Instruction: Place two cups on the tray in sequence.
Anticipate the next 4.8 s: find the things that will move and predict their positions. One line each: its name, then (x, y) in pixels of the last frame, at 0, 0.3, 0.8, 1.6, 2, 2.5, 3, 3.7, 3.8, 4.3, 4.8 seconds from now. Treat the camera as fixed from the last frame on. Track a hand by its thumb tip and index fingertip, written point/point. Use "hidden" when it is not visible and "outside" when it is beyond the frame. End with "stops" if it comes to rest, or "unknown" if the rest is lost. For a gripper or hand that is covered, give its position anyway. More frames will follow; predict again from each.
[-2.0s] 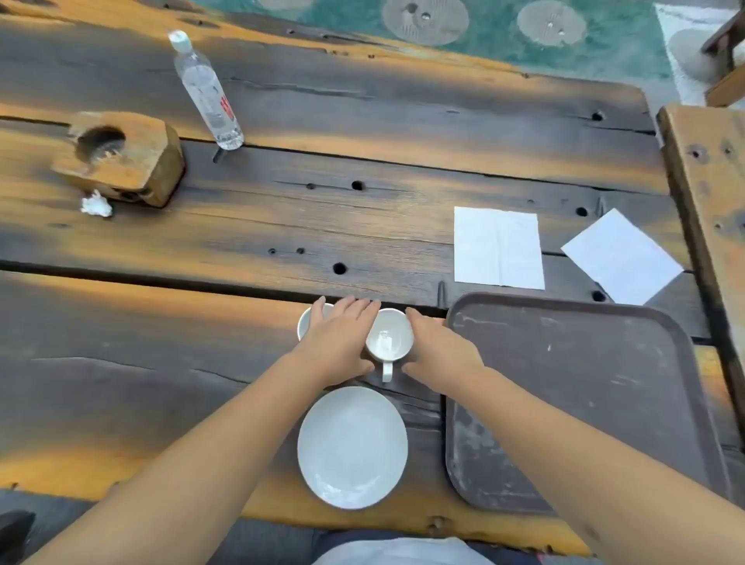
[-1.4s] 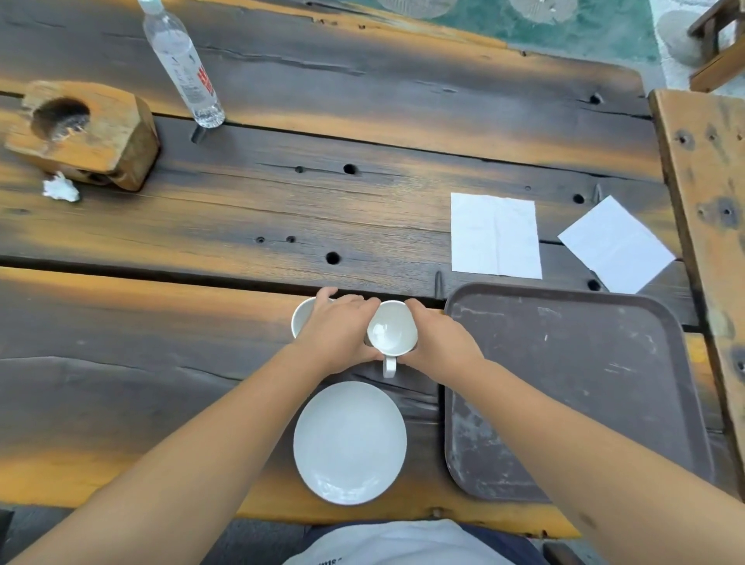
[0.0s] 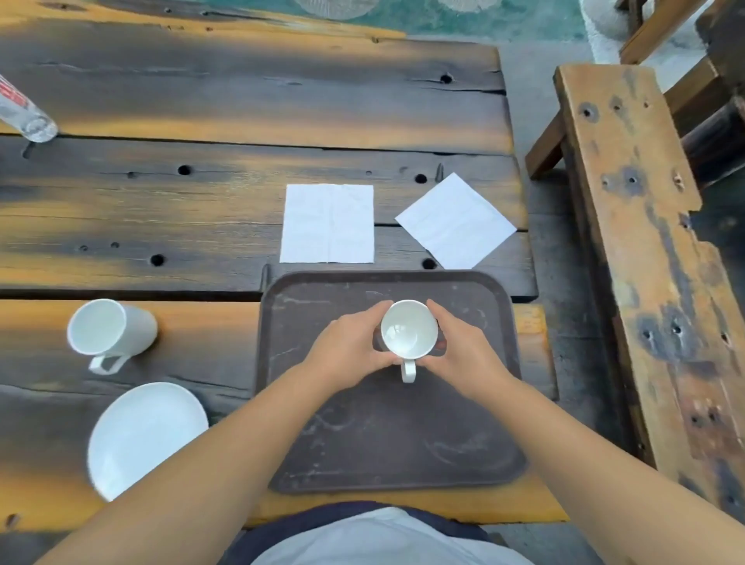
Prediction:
white mug: (409, 331) (443, 328) (451, 324) (454, 319) stops
white mug: (111, 331) (111, 331) (111, 331) (111, 331) (111, 331) (111, 331) (111, 331) (121, 328) (128, 326) (203, 326) (298, 329)
left hand: (408, 357)/(404, 309) (448, 351)/(443, 309) (454, 345)/(453, 300) (440, 344)/(420, 286) (373, 358)/(348, 301) (197, 361)/(176, 305) (70, 357)/(74, 302) (95, 350)/(100, 301) (101, 350)/(106, 296) (182, 354)/(186, 294) (285, 358)/(288, 299)
right hand: (408, 358)/(424, 299) (446, 351)/(456, 299) (457, 343)/(467, 294) (482, 330)/(486, 288) (378, 371)/(389, 307) (215, 385)/(235, 304) (116, 370)/(130, 301) (97, 355)/(125, 291) (102, 354)/(124, 297) (176, 356)/(203, 300) (280, 360)/(303, 307)

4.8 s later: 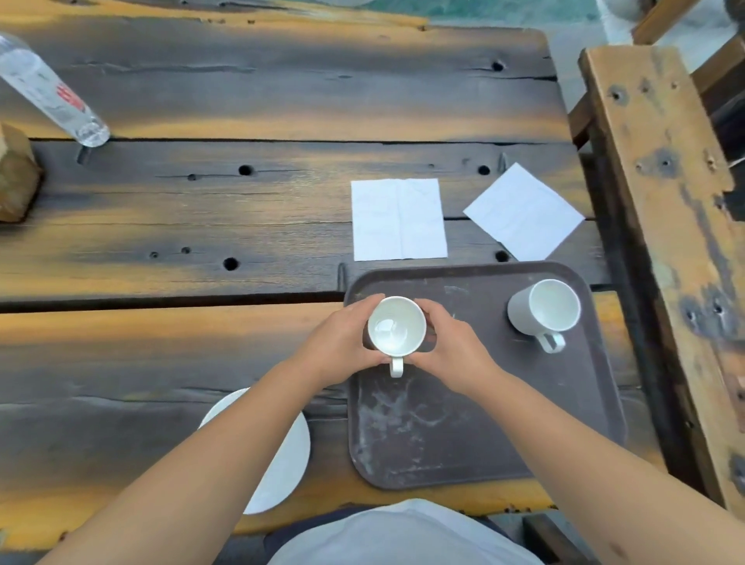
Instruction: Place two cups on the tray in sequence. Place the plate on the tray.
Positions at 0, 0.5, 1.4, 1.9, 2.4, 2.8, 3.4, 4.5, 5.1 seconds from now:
white mug: (397, 327) (429, 313) stops
white plate: (256, 451) (256, 451) (256, 451) (256, 451) (256, 451) (256, 451) (256, 451) (262, 443) (323, 423)
left hand: (396, 357)/(390, 297) (436, 339)/(428, 287) (438, 332)/(428, 282) (419, 330)/(404, 273) (438, 367)/(407, 305) (428, 393)/(393, 339) (342, 460)/(320, 423) (196, 450)/(204, 437) (258, 426)/(267, 413)
right hand: (393, 359)/(407, 305) (433, 341)/(436, 289) (437, 333)/(435, 289) (460, 333)/(459, 279) (453, 377)/(469, 305) (455, 385)/(462, 320) (374, 453)/(370, 416) (305, 438)/(304, 426) (370, 421)/(365, 412)

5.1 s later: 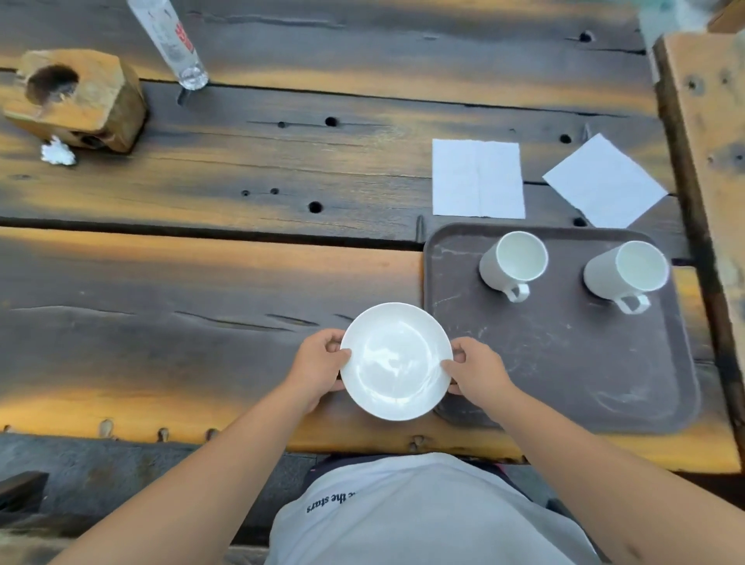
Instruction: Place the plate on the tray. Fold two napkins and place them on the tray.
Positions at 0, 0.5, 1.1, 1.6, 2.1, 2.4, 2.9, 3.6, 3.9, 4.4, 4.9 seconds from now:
white plate: (396, 361) (484, 365) (486, 358) stops
left hand: (346, 350)/(355, 340) (440, 352)/(453, 343) (449, 350)/(462, 341) (457, 349)/(454, 339) (510, 344)/(477, 290) (532, 325)/(496, 262) (541, 240)/(500, 194) (472, 201)/(453, 177) (469, 208)/(457, 186) (472, 187)/(454, 169) (472, 182)/(471, 151)
right hand: (447, 360)/(443, 350) (544, 370)/(539, 364) (551, 360)/(548, 353) (553, 358)/(557, 354) (543, 371)/(553, 311) (549, 352)/(563, 287) (561, 256)/(564, 209) (496, 204)/(500, 183) (490, 199)/(489, 179) (487, 205)/(494, 201) (498, 200)/(499, 184)

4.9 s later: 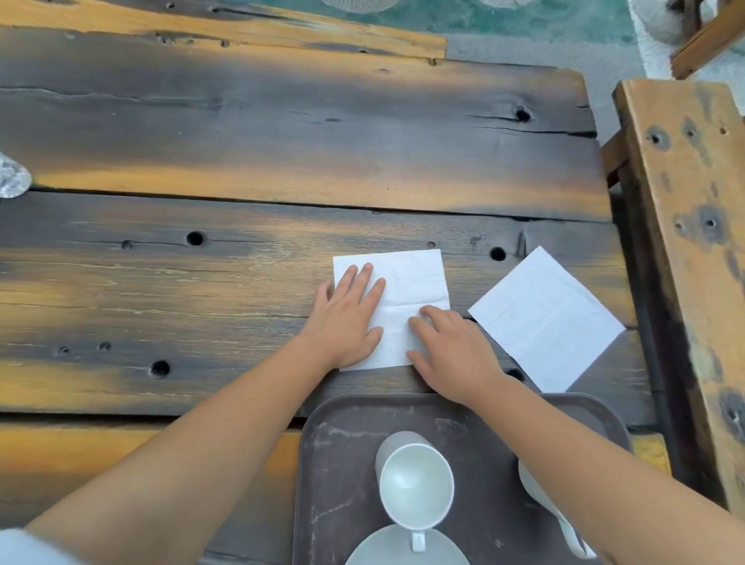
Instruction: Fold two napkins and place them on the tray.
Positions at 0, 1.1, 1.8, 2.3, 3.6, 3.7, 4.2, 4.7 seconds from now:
white paper napkin: (392, 309) (391, 311) (389, 312) (383, 331) (393, 343) (393, 356) (402, 549) outside
left hand: (379, 323)/(380, 277) (365, 300)/(343, 251) (357, 263)/(358, 261) (357, 359)/(351, 339) (345, 338)/(344, 342) (341, 350)/(337, 357) (309, 523)/(333, 501) (321, 562)/outside
right hand: (411, 353)/(416, 324) (422, 289)/(437, 255) (415, 273)/(415, 260) (413, 356)/(422, 349) (436, 350)/(444, 355) (444, 359)/(450, 365) (486, 511)/(481, 514) outside

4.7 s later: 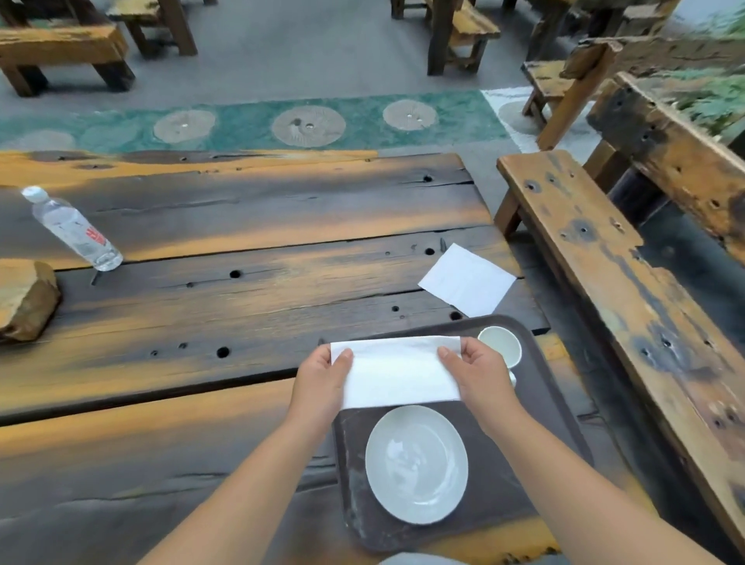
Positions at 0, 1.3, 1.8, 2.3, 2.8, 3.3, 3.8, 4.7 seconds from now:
white paper napkin: (396, 372) (530, 443) (529, 438) (529, 437) (529, 436) (529, 436) (529, 436) hidden
left hand: (348, 351)/(356, 356) (477, 430)/(479, 451) (483, 441)/(474, 426) (511, 469)/(494, 439) (508, 493)/(496, 451) (533, 414)/(495, 370) (520, 331)/(479, 297) (465, 291)/(441, 270)
right hand: (438, 349)/(437, 356) (558, 414)/(574, 432) (556, 420)/(568, 429) (562, 438)/(555, 407) (563, 465)/(559, 453) (559, 407)/(546, 376) (541, 339)/(534, 302) (471, 283)/(467, 265)

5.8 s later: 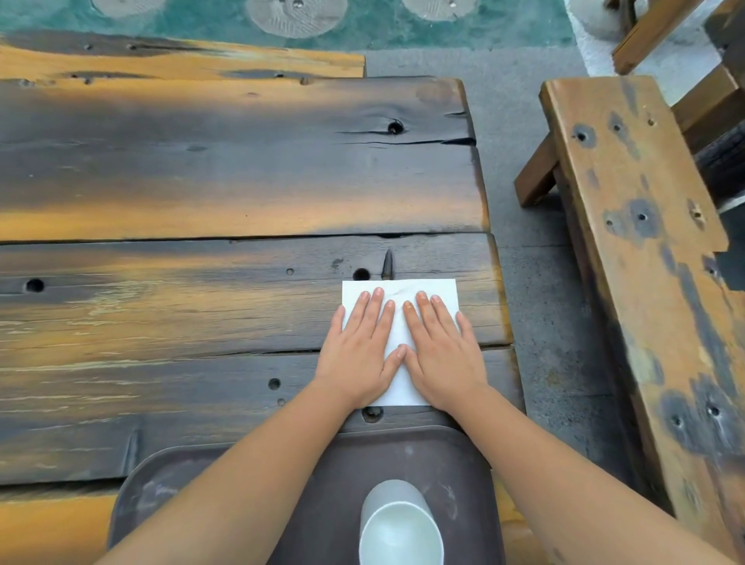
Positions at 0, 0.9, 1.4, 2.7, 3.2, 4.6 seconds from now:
white paper napkin: (400, 340) (400, 334) (398, 334) (392, 359) (400, 364) outside
left hand: (401, 344)/(386, 299) (360, 293)/(358, 273) (357, 297)/(359, 289) (341, 340)/(348, 332) (350, 355)/(343, 364) outside
right hand: (405, 344)/(412, 303) (432, 291)/(436, 268) (434, 296)/(428, 276) (433, 340)/(434, 335) (440, 357)/(452, 365) outside

